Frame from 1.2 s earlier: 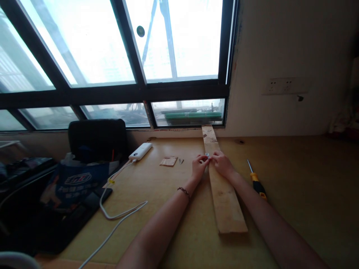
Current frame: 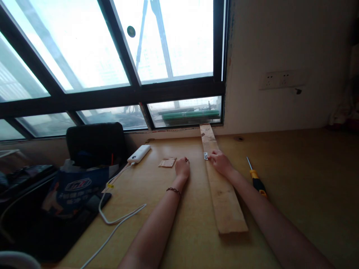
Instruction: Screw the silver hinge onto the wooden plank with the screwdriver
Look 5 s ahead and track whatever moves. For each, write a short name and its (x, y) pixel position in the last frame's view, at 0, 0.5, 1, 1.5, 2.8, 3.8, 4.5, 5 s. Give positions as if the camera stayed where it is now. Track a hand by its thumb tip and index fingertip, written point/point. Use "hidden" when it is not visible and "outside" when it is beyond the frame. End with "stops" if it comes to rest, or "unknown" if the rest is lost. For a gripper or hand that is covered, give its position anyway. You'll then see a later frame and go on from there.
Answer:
silver hinge: (206, 155) (206, 155) (206, 156) (206, 155) (164, 156) (170, 162) stops
yellow and black screwdriver: (255, 177) (255, 177) (255, 177) (255, 177) (255, 177) (255, 177) (257, 167) (252, 173)
left hand: (188, 161)/(188, 161) (184, 160)/(181, 158) (196, 156)/(197, 154) (200, 156)/(200, 155) (164, 158)/(162, 158) (168, 163)/(164, 160) (167, 162)/(164, 158) (211, 174)/(212, 167)
right hand: (211, 158)/(208, 159) (211, 158)/(208, 159) (211, 158)/(208, 160) (212, 158)/(208, 159) (239, 165)/(230, 158) (238, 169)/(229, 163) (248, 168)/(253, 165) (240, 161)/(240, 164)

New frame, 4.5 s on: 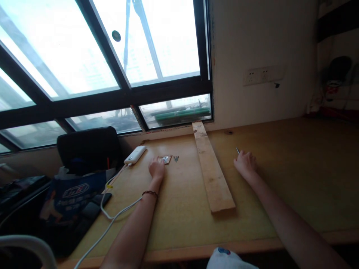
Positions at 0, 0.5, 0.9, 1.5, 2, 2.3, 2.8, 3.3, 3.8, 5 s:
long wooden plank: (210, 166) (210, 166) (210, 166) (210, 166) (210, 166) (210, 166) (210, 166) (210, 166) (210, 166) (171, 163)
yellow and black screwdriver: (238, 153) (231, 156) (221, 163) (183, 158) (182, 160) stops
left hand: (163, 159)/(159, 156) (202, 164)/(203, 158) (218, 178)/(212, 163) (186, 162)/(183, 161) (184, 164)/(181, 163) (184, 163)/(180, 164) (184, 163)/(180, 164) (185, 164)/(179, 162) (199, 165)/(195, 156) (161, 171)/(162, 161)
right hand: (236, 157)/(240, 154) (227, 151)/(228, 154) (215, 159)/(221, 159) (220, 154)/(219, 158) (220, 155)/(218, 159) (220, 155)/(218, 159) (219, 156)/(219, 159) (220, 160)/(221, 160) (219, 161)/(220, 161) (215, 159)/(212, 158)

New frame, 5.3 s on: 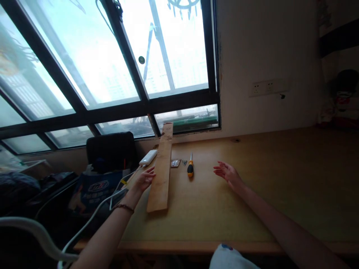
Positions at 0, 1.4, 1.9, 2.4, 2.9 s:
long wooden plank: (163, 167) (157, 174) stops
black smartphone: (117, 199) (117, 199) (113, 203) (112, 202) (97, 196)
right hand: (220, 164)/(218, 163) (229, 162)/(232, 168) stops

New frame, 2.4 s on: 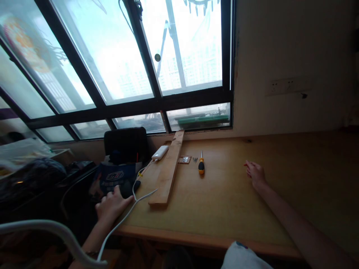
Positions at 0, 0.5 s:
black smartphone: (128, 191) (117, 183)
left hand: (131, 194)/(117, 188) (125, 192)/(99, 177)

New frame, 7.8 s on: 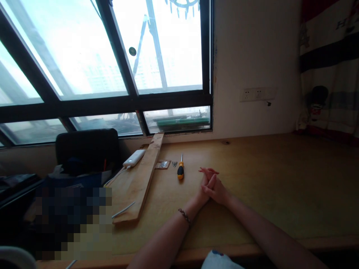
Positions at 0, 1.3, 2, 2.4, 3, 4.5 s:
yellow and black screwdriver: (181, 167) (211, 164) (246, 156) (252, 160) (257, 164) (259, 165)
left hand: (214, 175)/(214, 170) (207, 169)/(211, 174) (211, 174)/(211, 183) (210, 173)/(209, 182) (209, 173)/(209, 183) (179, 162)/(177, 162)
right hand: (202, 186)/(201, 169) (208, 170)/(205, 172) (244, 159)/(248, 160) (251, 163)/(256, 164) (257, 167)/(262, 168) (213, 172)/(212, 173)

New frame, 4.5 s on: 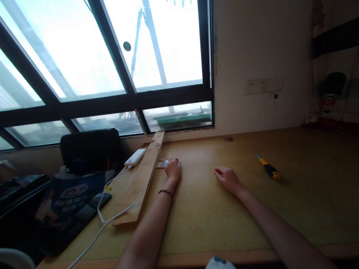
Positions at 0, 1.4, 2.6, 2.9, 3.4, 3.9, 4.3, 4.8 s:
small bunch of screws: hidden (179, 162) (210, 163) (213, 166) (212, 168) (212, 167) (216, 165) hidden
left hand: (180, 161)/(178, 160) (180, 163)/(178, 163) (211, 163)/(211, 165) (214, 167)/(215, 168) (214, 167)/(214, 170) (213, 168)/(214, 171) (213, 166)/(213, 165) (182, 162)/(173, 161)
right hand: (216, 171)/(214, 171) (216, 171)/(215, 171) (214, 170)/(213, 160) (213, 172)/(212, 162) (214, 173)/(211, 166) (212, 173)/(212, 164) (216, 166)/(217, 170) (254, 166)/(255, 166)

